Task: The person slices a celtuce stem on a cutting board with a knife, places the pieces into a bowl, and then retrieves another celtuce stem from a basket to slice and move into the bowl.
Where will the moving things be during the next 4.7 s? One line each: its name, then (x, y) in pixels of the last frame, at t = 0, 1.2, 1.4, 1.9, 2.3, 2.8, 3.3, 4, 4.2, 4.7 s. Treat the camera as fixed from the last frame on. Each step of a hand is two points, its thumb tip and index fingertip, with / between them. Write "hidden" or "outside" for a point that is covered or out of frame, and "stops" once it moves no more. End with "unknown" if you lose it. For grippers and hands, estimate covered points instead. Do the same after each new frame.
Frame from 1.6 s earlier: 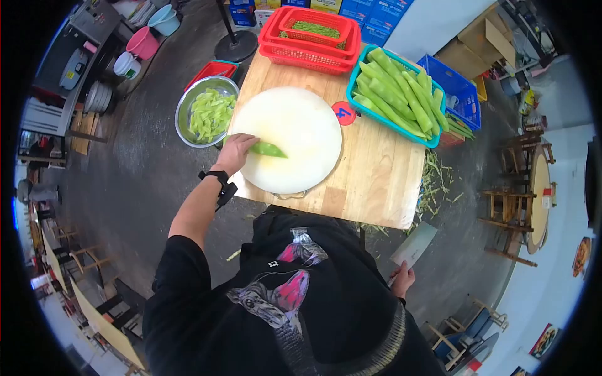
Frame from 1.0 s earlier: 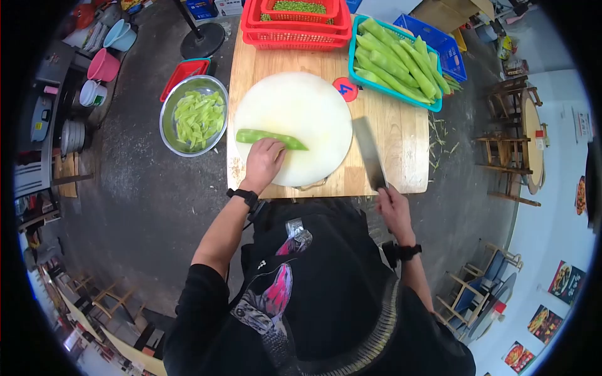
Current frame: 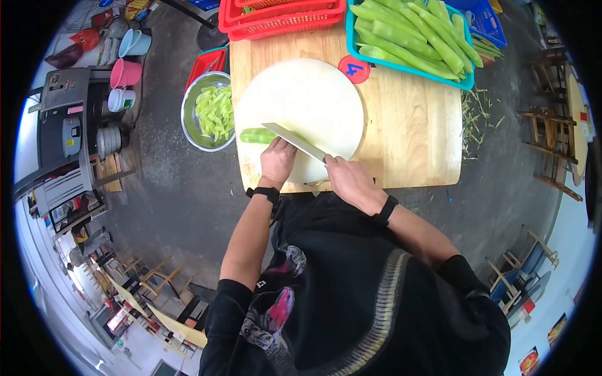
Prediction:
steel cleaver: (297, 143) (299, 143) (300, 144) (301, 143) (290, 133) (298, 142) (303, 145) (294, 130) (293, 142) (302, 146)
right hand: (334, 169)/(334, 164) (336, 172)/(335, 165) (337, 173)/(335, 166) (338, 173)/(337, 167) (320, 157)/(326, 155) (334, 170)/(334, 167) (341, 174)/(341, 170) (331, 157)/(331, 153) (333, 168)/(332, 164) (340, 172)/(341, 168)

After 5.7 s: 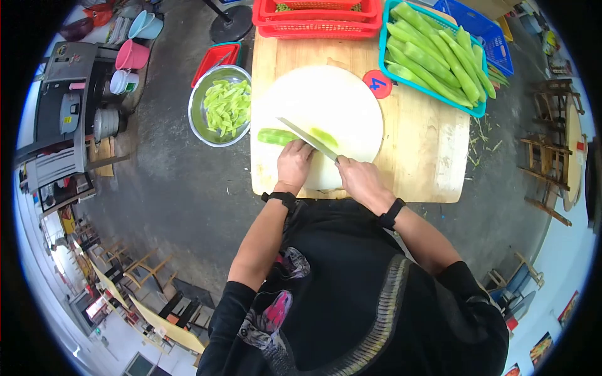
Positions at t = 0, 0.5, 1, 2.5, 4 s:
steel cleaver: (310, 140) (321, 152) (323, 153) (319, 150) (313, 148)
right hand: (346, 169)/(346, 167) (355, 181)/(356, 179) (353, 180)/(358, 179) (355, 178)/(356, 177) (349, 175)/(350, 173)

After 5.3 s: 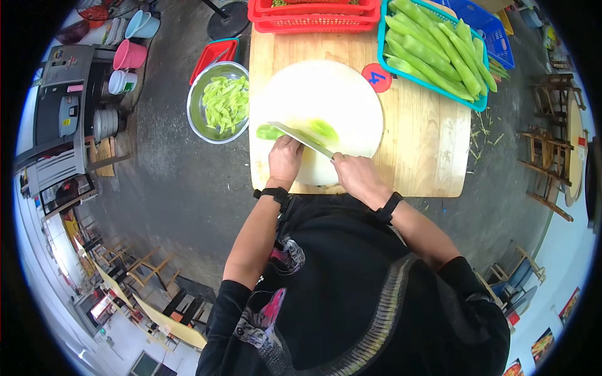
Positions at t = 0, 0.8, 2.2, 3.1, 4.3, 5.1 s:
steel cleaver: (304, 139) (308, 142) (305, 141) (307, 143) (300, 139) (287, 129)
right hand: (340, 164)/(342, 163) (347, 170)/(346, 167) (336, 164)/(343, 165) (340, 168)/(344, 168) (336, 167)/(337, 164) (321, 153)/(323, 152)

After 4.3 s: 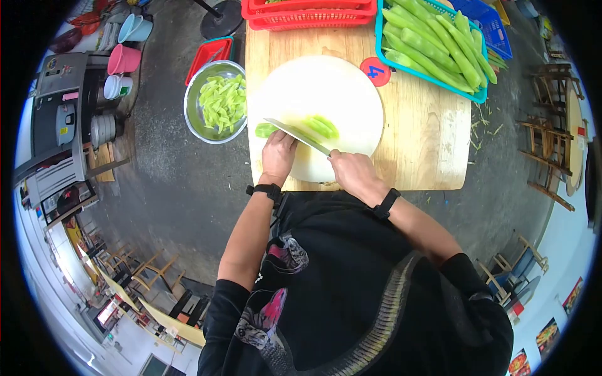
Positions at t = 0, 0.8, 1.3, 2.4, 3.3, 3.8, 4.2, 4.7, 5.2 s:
steel cleaver: (300, 136) (287, 127) (294, 135) (286, 122) (294, 136) (294, 135) (295, 136) (289, 131) (283, 125)
right hand: (337, 163)/(338, 161) (322, 150)/(324, 149) (326, 156)/(332, 159) (316, 142)/(319, 144) (326, 159)/(332, 161) (331, 164)/(333, 161) (332, 164)/(333, 160) unknown

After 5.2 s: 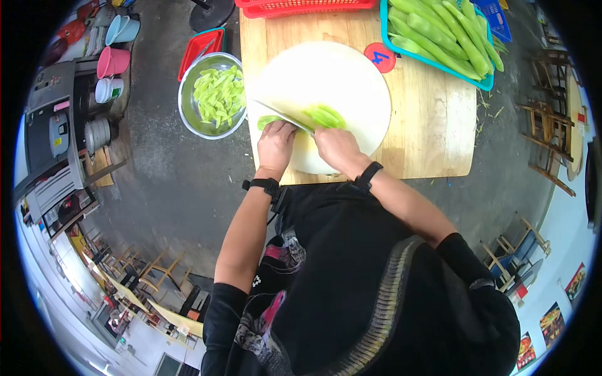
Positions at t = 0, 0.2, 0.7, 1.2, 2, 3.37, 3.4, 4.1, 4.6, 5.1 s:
steel cleaver: (287, 118) (301, 114) (294, 126) (287, 120) (313, 118) (311, 134) stops
peeled green celtuce stem: (277, 120) (284, 122) (275, 122) (273, 121) (299, 131) (290, 129) stops
left hand: (293, 131)/(293, 127) (293, 132)/(292, 129) (292, 132)/(291, 126) (293, 132)/(292, 127) (286, 139)/(285, 127) (303, 141)/(306, 136) stops
right hand: (322, 139)/(324, 138) (324, 137)/(330, 140) (334, 153)/(335, 151) (324, 147)/(325, 144) (336, 140)/(344, 145) (350, 163)/(350, 158) stops

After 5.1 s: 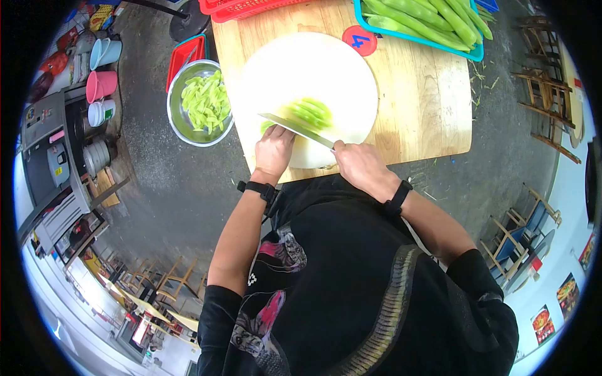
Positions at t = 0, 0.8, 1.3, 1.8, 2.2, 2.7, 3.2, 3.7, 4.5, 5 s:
steel cleaver: (300, 130) (293, 125) (291, 125) (285, 121) (280, 118) (286, 130) (290, 130) (293, 131) (287, 128) (285, 128)
right hand: (344, 155)/(344, 151) (335, 149)/(336, 148) (331, 147)/(332, 145) unknown

